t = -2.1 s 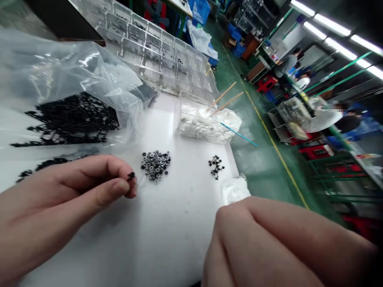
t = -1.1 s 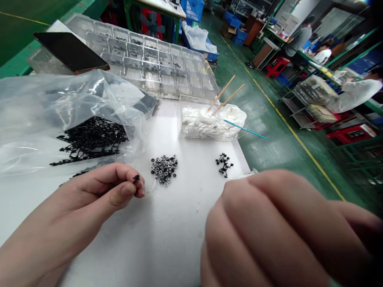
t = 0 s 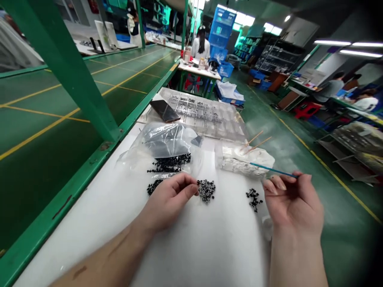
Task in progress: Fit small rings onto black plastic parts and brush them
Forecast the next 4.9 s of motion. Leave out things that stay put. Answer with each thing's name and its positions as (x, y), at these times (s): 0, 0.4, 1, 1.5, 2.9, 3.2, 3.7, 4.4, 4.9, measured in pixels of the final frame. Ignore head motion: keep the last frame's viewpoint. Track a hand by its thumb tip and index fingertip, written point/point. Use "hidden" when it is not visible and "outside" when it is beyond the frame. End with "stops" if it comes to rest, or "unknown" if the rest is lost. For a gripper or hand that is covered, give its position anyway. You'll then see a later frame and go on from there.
thin blue-handled brush: (269, 169) (249, 184) (248, 184) (245, 183) (276, 167) (265, 169) (270, 170) stops
small black plastic part: (197, 187) (201, 189) (201, 188) (202, 188) (199, 187) (197, 185) (199, 187) (206, 196) (210, 200)
left hand: (199, 184)/(197, 191) (200, 187)/(199, 193) (199, 188)/(199, 193) (200, 188)/(201, 192) (197, 187)/(194, 191) (198, 185)/(192, 188) (199, 184)/(196, 190) (204, 195)/(204, 200) (207, 200)/(208, 207)
right hand: (304, 172)/(298, 175) (279, 178)/(273, 182) (273, 176)/(270, 183) (270, 177)/(268, 184) (305, 174)/(299, 183) (296, 172)/(288, 181) (222, 194)/(222, 195) (220, 195)/(222, 190) (216, 201)/(220, 194)

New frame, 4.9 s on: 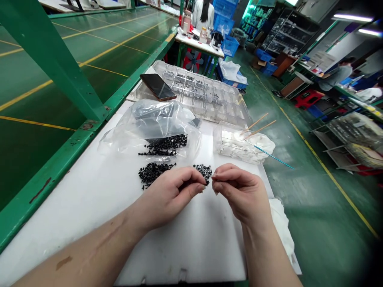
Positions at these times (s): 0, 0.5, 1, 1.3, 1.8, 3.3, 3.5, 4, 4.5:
small black plastic part: (206, 184) (205, 184) (205, 183) (205, 182) (202, 181) (199, 178) (200, 179) (201, 181) (203, 183)
small black and silver ring: (212, 179) (207, 183) (206, 183) (206, 182) (202, 183) hidden hidden hidden hidden
left hand: (203, 184)/(204, 192) (201, 185)/(202, 193) (201, 184)/(201, 194) (200, 184)/(204, 191) (199, 179)/(200, 181) (202, 177)/(197, 184) (201, 177)/(197, 185) (202, 180)/(198, 188) (201, 181)/(198, 189)
right hand: (213, 186)/(217, 178) (205, 189)/(208, 180) (208, 191)/(205, 180) (207, 185)/(204, 178) (205, 185)/(204, 185) (285, 163)/(284, 169) (286, 161)/(283, 166) (294, 161)/(290, 167) (295, 160)/(294, 166)

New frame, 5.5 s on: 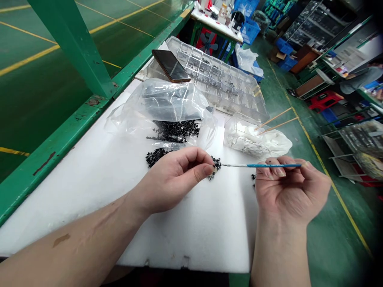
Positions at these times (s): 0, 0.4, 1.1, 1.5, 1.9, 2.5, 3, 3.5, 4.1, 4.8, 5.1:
thin blue-handled brush: (263, 166) (260, 166) (259, 166) (260, 165) (259, 166) (260, 167) (281, 149) (278, 151) (287, 151) stops
small black plastic part: (214, 167) (215, 168) (215, 168) (215, 168) (215, 169) (215, 168) (212, 170) (208, 166) (208, 161) (213, 168) (215, 171)
left hand: (217, 167)/(212, 173) (217, 167)/(212, 173) (218, 167)/(212, 174) (218, 167)/(212, 173) (218, 168)/(212, 174) (218, 168)/(212, 174) (215, 168)/(208, 174) (209, 164)/(201, 169) (213, 158)/(205, 165) (215, 166)/(210, 172) (216, 170)/(210, 177)
right hand: (301, 166)/(300, 172) (301, 166)/(299, 172) (302, 166)/(299, 173) (302, 166)/(300, 172) (301, 166)/(300, 172) (303, 167)/(300, 173) (323, 163)/(315, 170) (302, 164)/(301, 169) (218, 183)/(217, 185) stops

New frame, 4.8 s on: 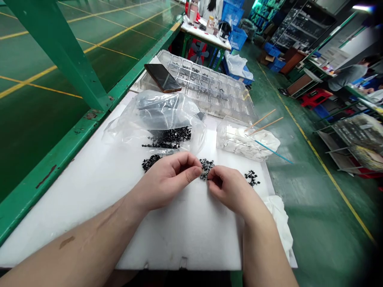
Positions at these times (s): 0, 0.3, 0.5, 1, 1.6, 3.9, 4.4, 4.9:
small black plastic part: (202, 170) (204, 173) (204, 172) (209, 178) (208, 179) (261, 187) hidden hidden
small black and silver ring: hidden (207, 180) (208, 180) (215, 175) (210, 178) hidden hidden hidden
left hand: (204, 168)/(200, 174) (205, 172)/(201, 179) (204, 171)/(201, 178) (207, 177)/(204, 185) (203, 176)/(207, 184) unknown
right hand: (213, 182)/(211, 184) (212, 183)/(211, 184) (214, 183)/(212, 185) (213, 179)/(218, 176) (207, 180)/(205, 174) (265, 171)/(260, 170) (232, 211)/(232, 202) (160, 176)/(166, 169)

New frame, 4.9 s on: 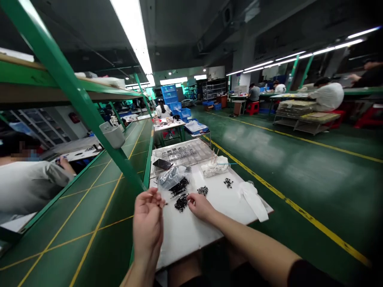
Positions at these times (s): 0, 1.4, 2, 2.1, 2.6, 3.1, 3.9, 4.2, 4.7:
small black plastic part: (187, 200) (195, 186) (193, 186) (192, 186) (196, 187) (197, 187) (199, 188) stops
left hand: (161, 190)/(163, 184) (194, 185)/(197, 186) (193, 185)/(196, 186) (193, 185)/(195, 187) (196, 187)/(198, 192) (197, 188)/(199, 192) stops
right hand: (184, 201)/(186, 199) (196, 191)/(198, 192) (197, 190)/(197, 188) (205, 178)/(204, 175) (233, 162)/(235, 165) (228, 161)/(234, 163) (227, 160)/(232, 160) (232, 158)/(236, 161) (233, 158)/(238, 162)

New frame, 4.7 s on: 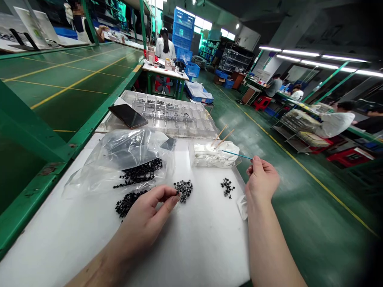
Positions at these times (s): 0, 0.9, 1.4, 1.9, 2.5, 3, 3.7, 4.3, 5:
thin blue-handled brush: (236, 155) (232, 159) (219, 174) (216, 177) (222, 173) (234, 155) (231, 158) stops
small black plastic part: (178, 194) (177, 191) (175, 190) (175, 189) (176, 191) (176, 193) (175, 192) (178, 195) (183, 200)
small black and silver ring: hidden hidden hidden hidden hidden hidden hidden (193, 185) (190, 197)
left hand: (178, 196)/(178, 201) (174, 193)/(177, 199) (173, 193)/(175, 199) (173, 193)/(176, 198) (174, 194)/(177, 199) (177, 194)/(176, 199) (173, 191)/(176, 196) (176, 196)/(180, 202) (180, 202)/(183, 208)
right hand: (257, 155)/(257, 163) (253, 159)/(256, 167) (243, 166)/(245, 174) (237, 168)/(240, 175) (243, 165)/(245, 174) (254, 156)/(254, 165) (197, 188)/(193, 186) (196, 189)/(198, 190) (189, 204)/(191, 199)

